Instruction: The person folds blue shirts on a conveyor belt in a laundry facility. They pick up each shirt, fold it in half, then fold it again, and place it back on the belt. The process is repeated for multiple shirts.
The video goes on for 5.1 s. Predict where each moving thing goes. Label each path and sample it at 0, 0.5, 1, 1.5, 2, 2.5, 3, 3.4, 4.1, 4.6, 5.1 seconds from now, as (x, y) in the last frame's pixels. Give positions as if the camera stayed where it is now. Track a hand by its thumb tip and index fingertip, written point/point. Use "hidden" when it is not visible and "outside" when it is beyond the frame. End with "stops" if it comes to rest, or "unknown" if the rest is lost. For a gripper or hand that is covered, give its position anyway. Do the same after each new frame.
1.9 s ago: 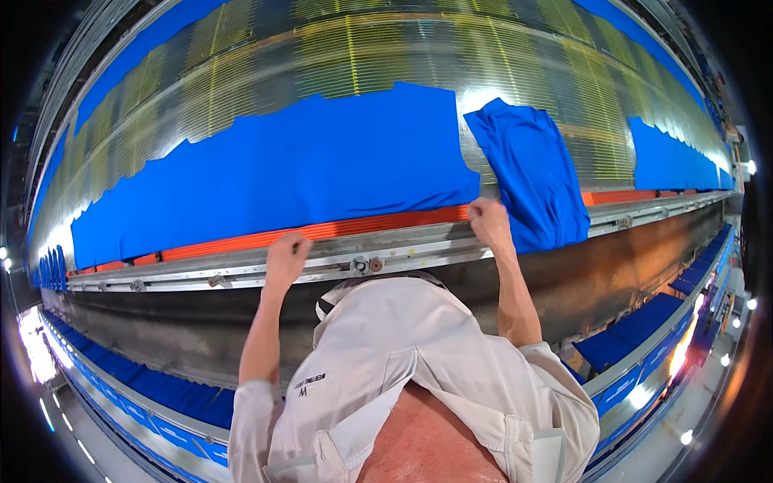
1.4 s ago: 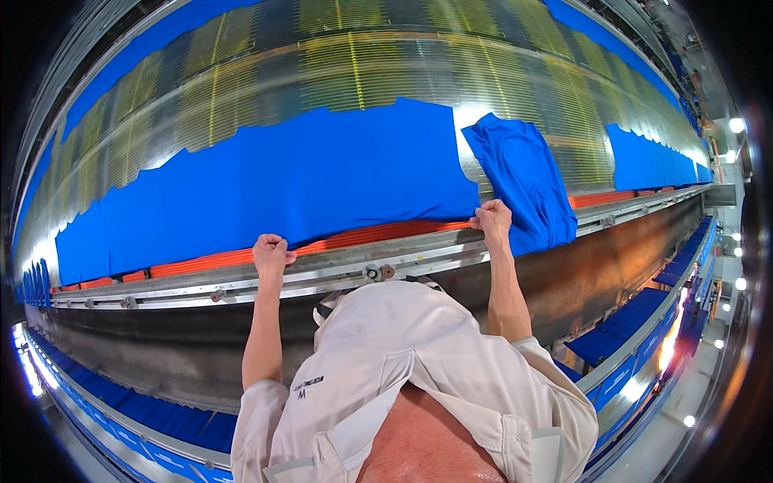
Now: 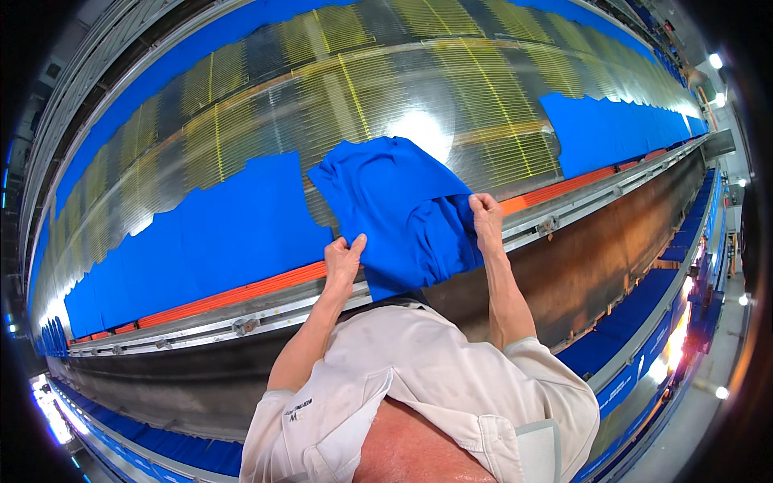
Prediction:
blue shirt panel: (399, 211) (395, 243) (405, 214) (409, 212) (390, 183) (384, 187) (386, 195) (387, 200) stops
left hand: (365, 233)/(363, 243) (309, 250)/(309, 243) (313, 246)/(311, 241) (292, 246)/(294, 247) (261, 171)/(266, 168) (285, 203)/(289, 204) (288, 219)/(291, 220) (292, 227)/(294, 228) (296, 233)/(296, 233) stops
right hand: (471, 196)/(469, 200) (488, 195)/(489, 204) (474, 193)/(472, 191) (510, 184)/(507, 188) (485, 109)/(483, 115) (467, 138)/(465, 142) (473, 154)/(471, 157) (474, 159)/(472, 162) (476, 166)/(473, 169) stops

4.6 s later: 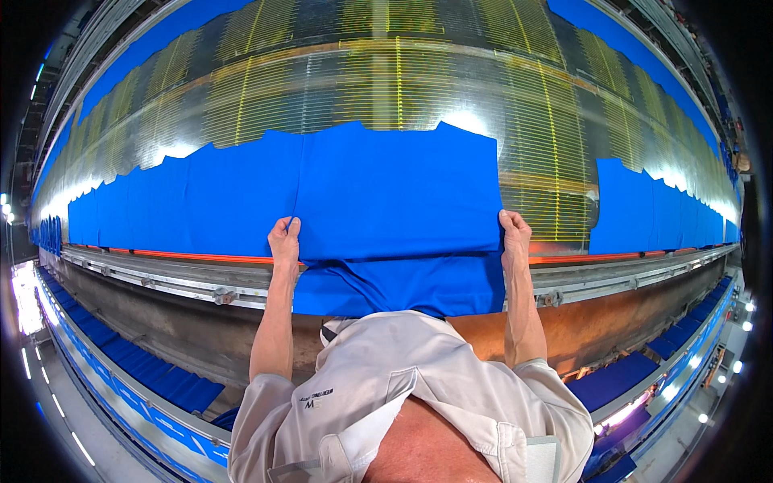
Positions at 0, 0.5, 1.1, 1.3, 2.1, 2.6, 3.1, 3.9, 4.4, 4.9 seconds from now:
blue shirt panel: (399, 215) (399, 216) (399, 215) (399, 215) (399, 215) (399, 215) (404, 213) (396, 197) (393, 191) (393, 191)
left hand: (298, 218)/(297, 218) (297, 219)/(297, 220) (298, 225)/(290, 224) (312, 212)/(291, 192) (332, 183)/(307, 158) (258, 306)/(247, 310) (310, 302)/(308, 305) (312, 268)/(306, 262) (296, 265)/(286, 254) (283, 295)/(267, 283)
right hand: (502, 211)/(498, 213) (501, 213)/(497, 215) (500, 213)/(502, 214) (477, 187)/(495, 171) (455, 165)/(472, 142) (529, 264)/(526, 268) (505, 303)/(502, 307) (486, 268)/(488, 259) (516, 253)/(522, 254) (435, 249)/(459, 219)

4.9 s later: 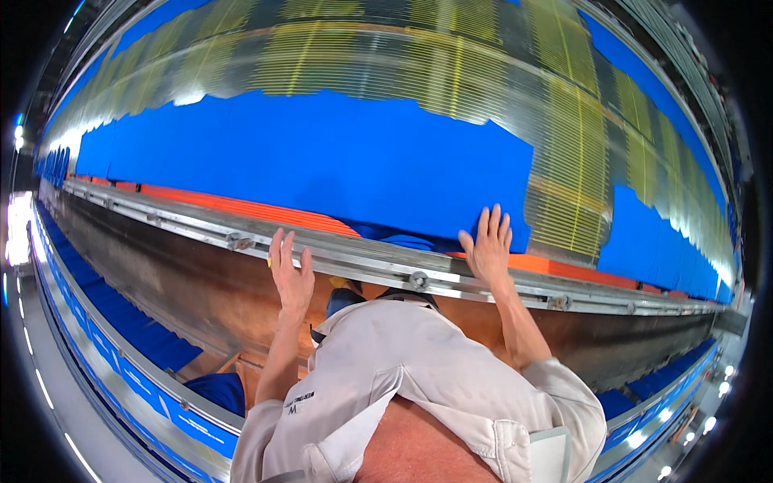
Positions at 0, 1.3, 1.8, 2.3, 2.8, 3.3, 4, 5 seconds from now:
left hand: (305, 251)/(292, 235) (222, 335)/(225, 340) (162, 294)/(164, 295) (125, 280)/(130, 282) (108, 259)/(113, 262) (87, 253)/(90, 255) (79, 237)/(81, 239) (64, 223)/(66, 224)
right hand: (462, 235)/(489, 211) (83, 254)/(99, 263) (20, 254)/(24, 268) (20, 236)/(23, 241) (63, 235)/(67, 230) (87, 210)/(92, 208) (23, 208)/(24, 223) (60, 191)/(61, 190)

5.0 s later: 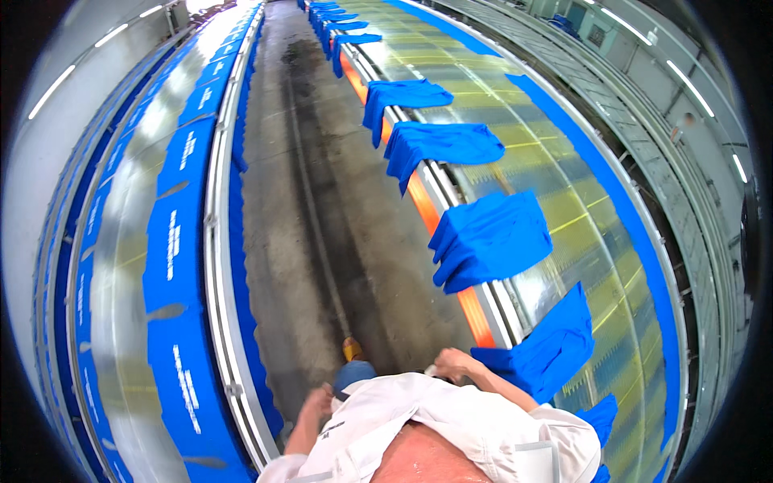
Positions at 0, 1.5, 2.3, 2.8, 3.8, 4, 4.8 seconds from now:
blue shirt panel: (405, 95) (418, 98) (413, 97) (419, 80) (419, 96) (419, 84) (432, 107)
left hand: (326, 385)/(328, 392) (400, 82)/(401, 80) (403, 79)/(402, 82) (403, 60)/(406, 62) (406, 73)/(405, 75) (410, 63)/(410, 65) (422, 82)/(420, 85)
right hand: (443, 375)/(445, 373) (436, 111)/(436, 113) (441, 118)/(439, 118) (470, 102)/(469, 103) (448, 119)/(447, 121) (461, 107)/(459, 108) (469, 130)/(467, 133)

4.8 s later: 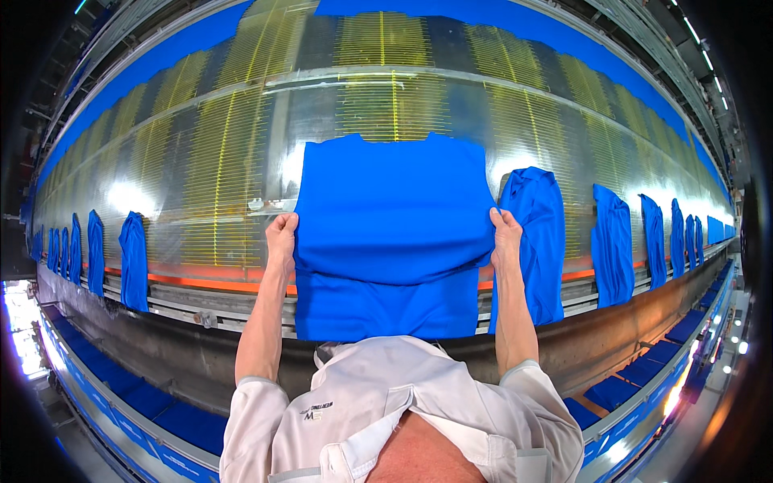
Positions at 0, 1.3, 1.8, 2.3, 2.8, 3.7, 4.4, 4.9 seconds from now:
left hand: (295, 214)/(298, 216) (295, 239)/(298, 242) (295, 245)/(296, 247) (296, 249)/(289, 249) unknown
right hand: (493, 209)/(490, 211) (489, 238)/(488, 240) (490, 242)/(487, 242) (492, 241)/(495, 240) (442, 198)/(464, 175) (467, 327)/(464, 332) (458, 299)/(458, 292) (438, 289)/(451, 285)

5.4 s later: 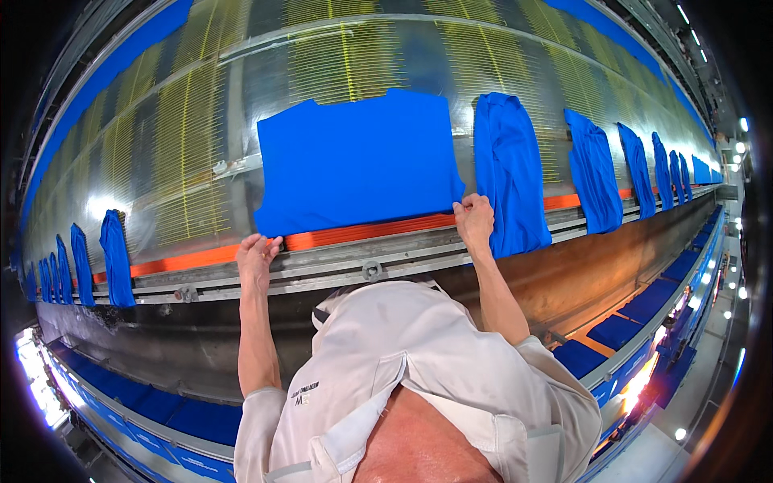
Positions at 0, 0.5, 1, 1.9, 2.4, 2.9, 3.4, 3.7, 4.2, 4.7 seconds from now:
blue shirt panel: (359, 164) (357, 169) (355, 165) (373, 156) stops
blue shirt panel: (510, 171) (510, 171) (510, 171) (502, 175) (508, 182) (524, 189) (514, 183) (513, 183) (513, 183) (546, 184)
left hand: (263, 236)/(259, 235) (257, 242)/(254, 239) (255, 243)/(246, 236) (483, 221)/(466, 215) (476, 190)/(469, 190) (428, 180)/(436, 181) (450, 195)/(424, 184) (445, 176)/(432, 162) (419, 156)/(421, 160) (446, 163)/(448, 166)
right hand: (459, 205)/(466, 206) (475, 202)/(480, 198) (470, 192)/(479, 184) (513, 186)/(515, 186) (556, 182)/(552, 182) (600, 151)/(597, 153) (564, 184)/(565, 185) (567, 188)/(570, 188) (573, 182)/(570, 182) (605, 169)/(603, 173)

